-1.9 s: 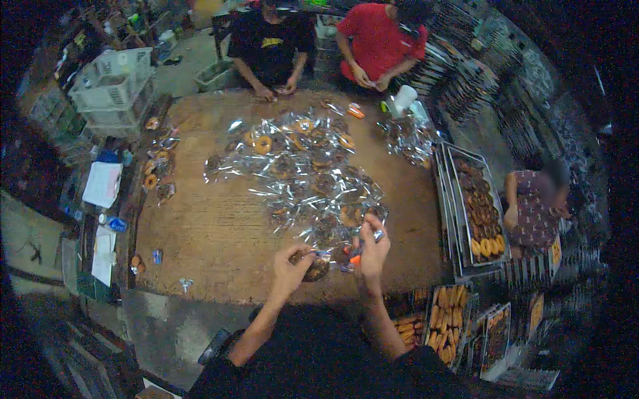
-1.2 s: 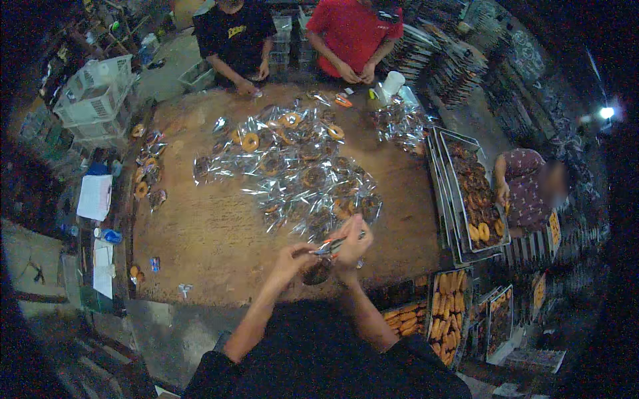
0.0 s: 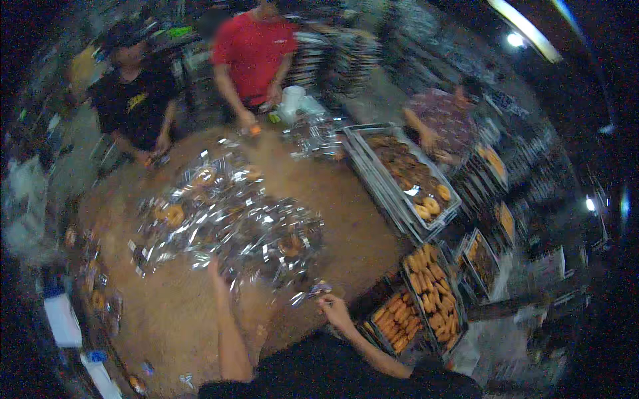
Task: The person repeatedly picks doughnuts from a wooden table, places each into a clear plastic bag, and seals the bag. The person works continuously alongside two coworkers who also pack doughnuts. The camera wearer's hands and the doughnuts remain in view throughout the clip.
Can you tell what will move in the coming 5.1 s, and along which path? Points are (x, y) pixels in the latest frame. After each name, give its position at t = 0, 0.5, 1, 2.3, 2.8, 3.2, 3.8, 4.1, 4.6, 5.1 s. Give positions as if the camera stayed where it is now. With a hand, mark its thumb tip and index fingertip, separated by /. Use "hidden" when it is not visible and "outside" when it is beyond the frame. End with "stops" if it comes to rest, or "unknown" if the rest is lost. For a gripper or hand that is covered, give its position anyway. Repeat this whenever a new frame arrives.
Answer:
bagged chocolate doughnut: hidden (279, 320) (296, 324) (318, 318) (317, 312) (306, 318) (292, 314) (287, 314) (269, 308) (299, 303)
small purple label: hidden hidden hidden hidden hidden hidden hidden hidden (324, 290) (295, 288)
left hand: (217, 260)/(217, 256) (264, 311)/(254, 296) (281, 309)/(284, 307) (317, 318)/(317, 310) (324, 314)/(321, 301) (303, 313)/(299, 303) (286, 305)/(282, 302) (278, 305)/(277, 305) (253, 302)/(253, 302) (290, 300)/(288, 299)
right hand: (318, 301)/(318, 301) (276, 307)/(276, 295) (297, 296)/(300, 288) (313, 317)/(306, 309) (316, 295)/(315, 289) (306, 305)/(303, 302) (290, 306)/(289, 302) (294, 301)/(295, 300) (326, 284)/(330, 280) (303, 288)/(303, 285)

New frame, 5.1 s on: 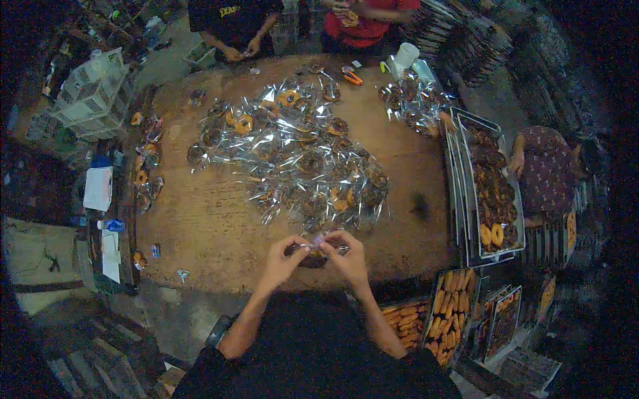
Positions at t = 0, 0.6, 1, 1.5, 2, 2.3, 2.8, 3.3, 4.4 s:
small orange stapler: hidden hidden (347, 283) (353, 270) (363, 272) hidden hidden hidden hidden
bagged chocolate doughnut: (313, 256) (309, 272) (320, 272) (319, 274) (305, 267) (299, 280) (260, 247) (206, 204) (167, 164)
small purple label: (318, 240) (314, 264) (326, 268) (333, 272) (297, 258) (298, 274) (244, 246) hidden hidden
bunch of bagged doughnuts: hidden hidden hidden hidden hidden hidden (290, 188) (290, 188) (234, 173)
left hand: (307, 249)/(306, 246) (304, 269)/(308, 264) (317, 269)/(316, 262) (330, 277)/(329, 268) (301, 260)/(302, 257) (298, 272)/(296, 269) (243, 255)/(250, 246) (195, 229)/(203, 227) (241, 210)/(219, 212)
right hand: (326, 244)/(328, 241) (319, 267)/(323, 263) (353, 262)/(353, 262) (370, 241)/(355, 258) (357, 268)/(363, 269) (354, 303)/(354, 305) (359, 285)/(358, 285) (348, 291)/(349, 291) (240, 175)/(253, 164)

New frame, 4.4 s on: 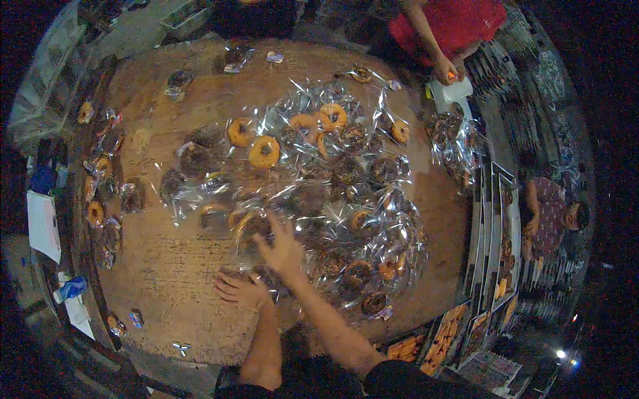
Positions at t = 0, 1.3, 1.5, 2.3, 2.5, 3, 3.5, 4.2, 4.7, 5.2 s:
bagged chocolate doughnut: hidden hidden hidden hidden hidden (275, 281) (263, 284) (313, 367) (317, 391) (315, 388)
bunch of bagged doughnuts: (235, 214) (202, 226) stops
left hand: (249, 269)/(219, 273) (215, 260)/(206, 249) (288, 241)/(277, 220) (404, 233)/(397, 209) (415, 239)/(410, 216) (263, 277)/(245, 268) (260, 268)/(250, 259) (307, 397)/(302, 388) (314, 384)/(310, 379) (308, 372)/(312, 365)
right hand: (258, 235)/(274, 214) (358, 377)/(361, 376) (353, 384)/(354, 386) (339, 398)/outside (359, 387)/(358, 388) (376, 359)/(375, 359) (360, 354)/(359, 354) (311, 370)/(322, 352) (340, 381)/(337, 371) (341, 392)/(362, 381)

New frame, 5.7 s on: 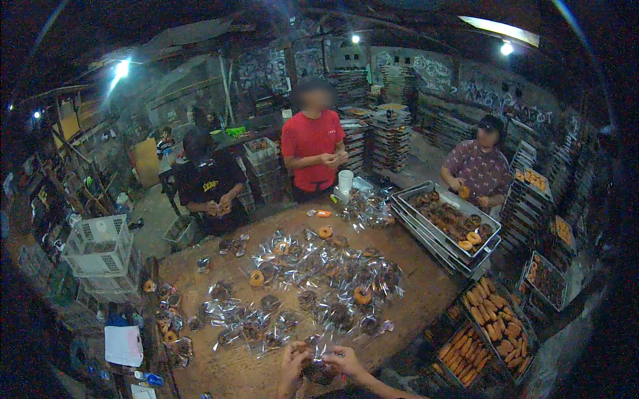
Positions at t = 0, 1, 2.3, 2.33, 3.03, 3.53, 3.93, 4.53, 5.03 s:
small orange stapler: hidden hidden hidden hidden hidden hidden hidden (335, 339) (348, 323)
bagged chocolate doughnut: (318, 370) (319, 366) (317, 377) (320, 377) (320, 369) (314, 365) (323, 360) (327, 360) (330, 354)
small purple label: hidden hidden hidden hidden (382, 324) (346, 321) (314, 351) (319, 348) (334, 344)
left hand: (309, 354)/(312, 352) (318, 362)/(317, 359) (304, 365)/(304, 368) (305, 365)/(305, 367) (309, 359)/(310, 360) (306, 355)/(303, 354) (314, 352)/(309, 349) (315, 352)/(312, 350) (333, 348)/(331, 345)
right hand: (322, 359)/(321, 355) (324, 362)/(326, 359) (383, 333)/(385, 329) (382, 332)/(384, 328) (382, 324)/(387, 324) (347, 322)/(347, 323) (319, 350)/(317, 346) (326, 338)/(327, 334) (339, 312)/(334, 324)

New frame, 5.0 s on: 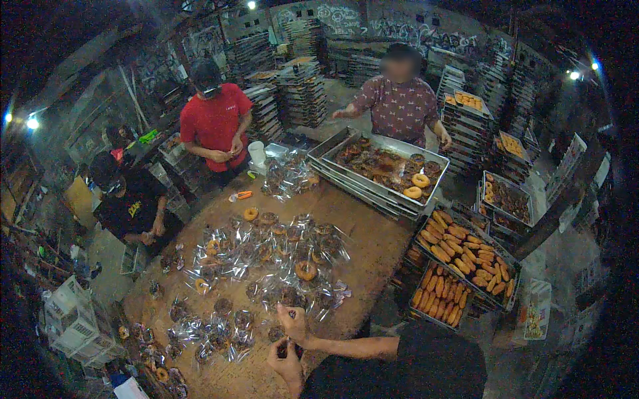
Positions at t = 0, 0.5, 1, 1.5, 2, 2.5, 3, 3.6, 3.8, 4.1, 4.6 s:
small orange stapler: (293, 315) hidden hidden hidden (372, 320) (321, 336) (323, 318) (326, 332) (327, 334) (325, 334) (310, 343)
bagged chocolate doughnut: (290, 350) (291, 354) (263, 384) hidden hidden hidden hidden hidden hidden hidden hidden
bagged chocolate doughnut: hidden hidden hidden hidden hidden (322, 357) (324, 348) (322, 358) (330, 356) (326, 353) (306, 356)
left hand: (290, 343)/(286, 341) (278, 345)/(281, 343) (248, 377)/(255, 377) (226, 373)/(228, 374) (236, 350)/(237, 353) (296, 347)/(287, 341) (309, 345)/(310, 341) (303, 348)/(302, 345) (310, 347)/(309, 343) (313, 348)/(311, 347) (296, 355)/(291, 349)
right hand: (278, 307)/(280, 319) (305, 311)/(311, 316) (382, 333)/(387, 330) (388, 334)/(392, 331) (363, 326)/(364, 319) (312, 346)/(313, 338) (311, 328)/(314, 323) (318, 347)/(314, 342) (318, 344)/(315, 343) (314, 343)/(309, 337) (301, 353)/(300, 349)

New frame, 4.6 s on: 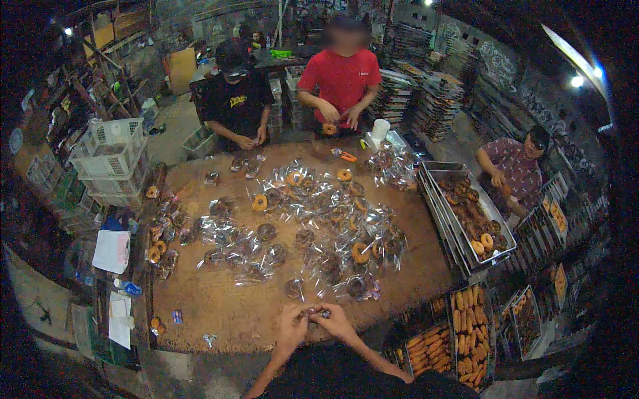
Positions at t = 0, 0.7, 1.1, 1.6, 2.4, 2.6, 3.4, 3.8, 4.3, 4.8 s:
small orange stapler: (326, 313) hidden hidden hidden hidden hidden (361, 306) (394, 304) (393, 317) (392, 326)
bagged chocolate doughnut: (313, 322) (324, 322) (305, 323) (272, 343) (311, 315) (314, 312) (333, 317) (357, 322) (342, 335) hidden
small purple label: hidden hidden hidden (369, 288) (311, 301) (314, 301) hidden hidden (344, 319) hidden
left hand: (307, 315)/(308, 308) (319, 318)/(320, 310) (296, 318)/(295, 317) (262, 338)/(254, 338) (308, 302)/(306, 300) (309, 300)/(309, 296) (338, 309)/(337, 305) (363, 319)/(360, 312) (338, 320)/(338, 319) (239, 272)/(216, 259)
right hand: (311, 316)/(312, 313) (326, 315)/(328, 310) (334, 307)/(332, 307) (370, 285)/(377, 285) (315, 300)/(316, 295) (316, 305)/(318, 297) (356, 292)/(358, 296) (391, 290)/(384, 300) (370, 312)/(369, 317) (385, 325)/(393, 319)

